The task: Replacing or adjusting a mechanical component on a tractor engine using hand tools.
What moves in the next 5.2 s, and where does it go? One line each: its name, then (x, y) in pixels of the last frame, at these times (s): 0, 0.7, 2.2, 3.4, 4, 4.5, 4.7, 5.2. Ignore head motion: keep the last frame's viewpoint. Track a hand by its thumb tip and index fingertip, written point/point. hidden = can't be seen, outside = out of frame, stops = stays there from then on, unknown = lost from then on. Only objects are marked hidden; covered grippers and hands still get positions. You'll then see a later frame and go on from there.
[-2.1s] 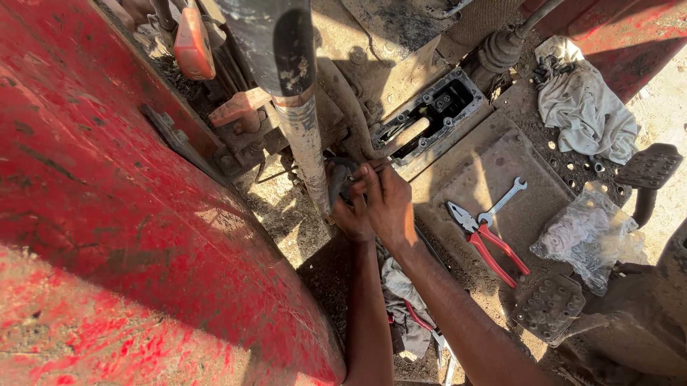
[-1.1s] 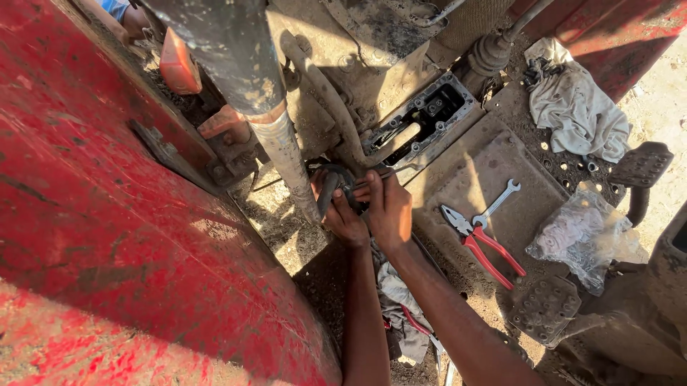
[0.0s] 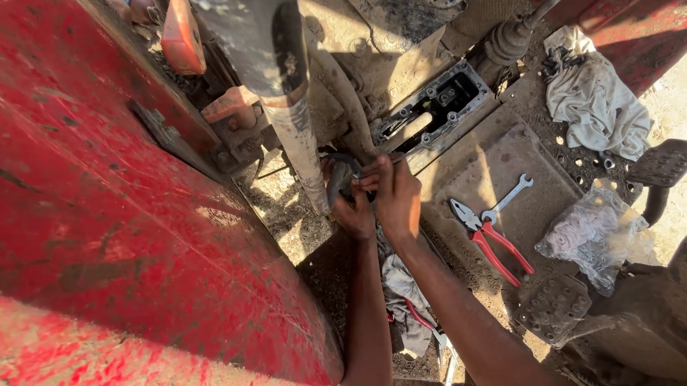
silver offset ring spanner: (380, 167) (403, 156) (382, 164) (386, 168) (384, 166) (368, 173) (387, 165) (387, 163)
right hand: (386, 156)/(377, 165) (399, 148)/(383, 158) (388, 155)/(377, 164) (393, 156)/(376, 164) (381, 160)/(375, 163) (357, 178)/(367, 169) (395, 153)/(380, 162) (395, 151)/(380, 161)

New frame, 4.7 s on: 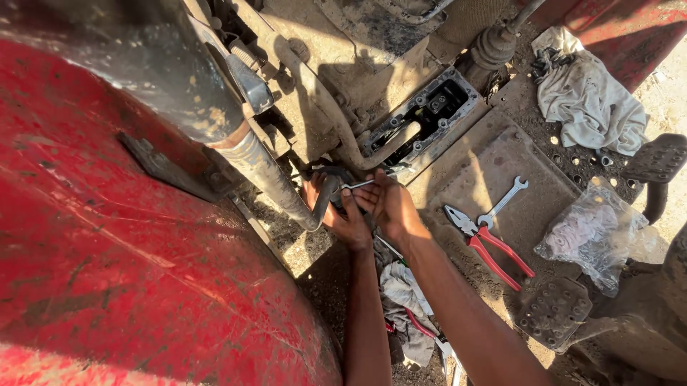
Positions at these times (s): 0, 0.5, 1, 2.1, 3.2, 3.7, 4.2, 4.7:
silver offset ring spanner: (376, 180) (376, 178) (344, 203) (359, 182) (377, 175) (374, 181) (375, 180) (384, 176)
right hand: (383, 168)/(368, 178) (382, 166)/(369, 176) (342, 195)/(347, 192) (354, 183)/(356, 182) (377, 168)/(365, 177) (361, 181)/(363, 184) (376, 173)/(368, 180) (385, 165)/(370, 174)

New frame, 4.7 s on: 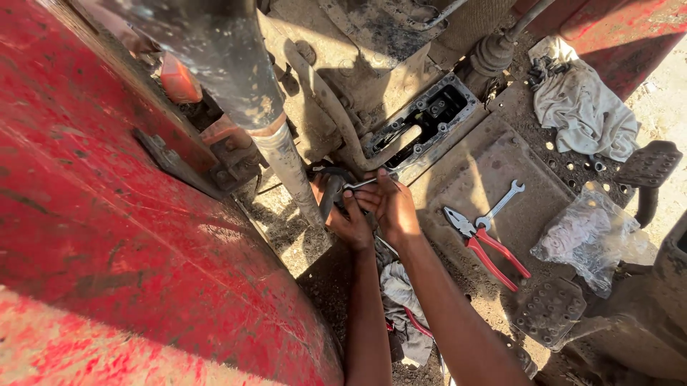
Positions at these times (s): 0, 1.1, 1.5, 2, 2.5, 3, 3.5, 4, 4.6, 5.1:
silver offset ring spanner: (380, 179) (391, 171) (393, 173) (377, 176) (417, 189) (465, 191) (438, 177) (419, 183) (422, 187) (412, 190)
left hand: (344, 190)/(327, 178) (340, 190)/(328, 177) (339, 189)/(328, 177) (334, 192)/(320, 185) (376, 218)/(385, 213) (435, 241)/(425, 219) (495, 352)/(483, 321) (370, 202)/(350, 179) (361, 212)/(341, 189) (347, 207)/(334, 195)
right hand: (381, 169)/(367, 177) (383, 165)/(372, 175) (386, 169)/(376, 177) (369, 170)/(366, 177) (403, 192)/(394, 196) (451, 195)/(440, 195) (420, 179)/(417, 183) (402, 185)/(397, 183) (404, 190)/(397, 190) (396, 191)/(387, 192)

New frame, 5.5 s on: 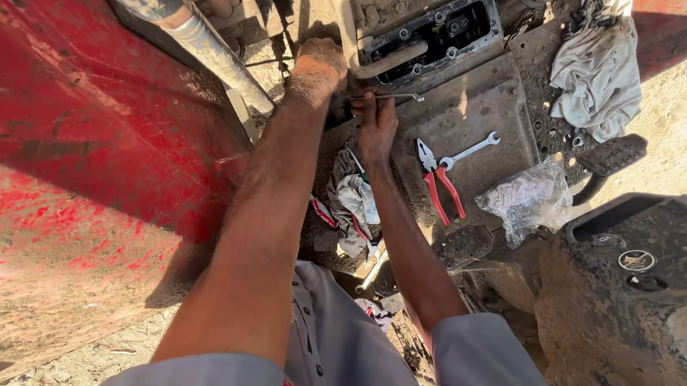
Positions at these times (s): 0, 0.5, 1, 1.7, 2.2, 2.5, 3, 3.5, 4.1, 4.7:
silver offset ring spanner: (384, 96) (358, 102) (365, 96) (380, 91) (356, 92) (380, 91) (373, 92) (371, 84) (358, 100) (388, 94)
right hand: (371, 92)/(367, 90) (353, 94)/(352, 92) (356, 95)/(353, 94) (373, 86)/(364, 83) (356, 90)/(353, 90) (361, 84)/(351, 85) (356, 93)/(350, 96) (373, 80)/(359, 85) (348, 99)/(343, 99) (371, 90)/(359, 96)

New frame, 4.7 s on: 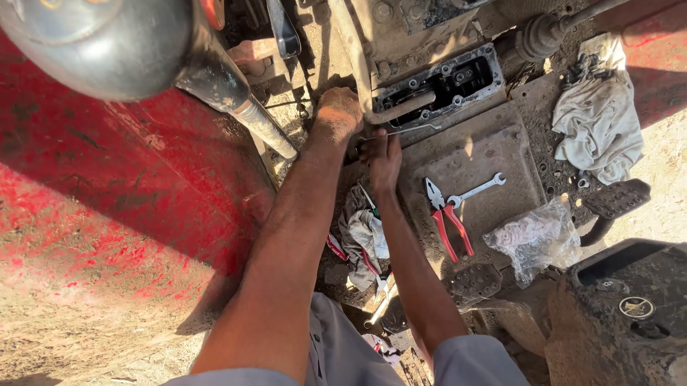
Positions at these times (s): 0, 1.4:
silver offset ring spanner: (400, 132) (369, 157)
right hand: (384, 128)/(373, 133) (363, 144)/(362, 142)

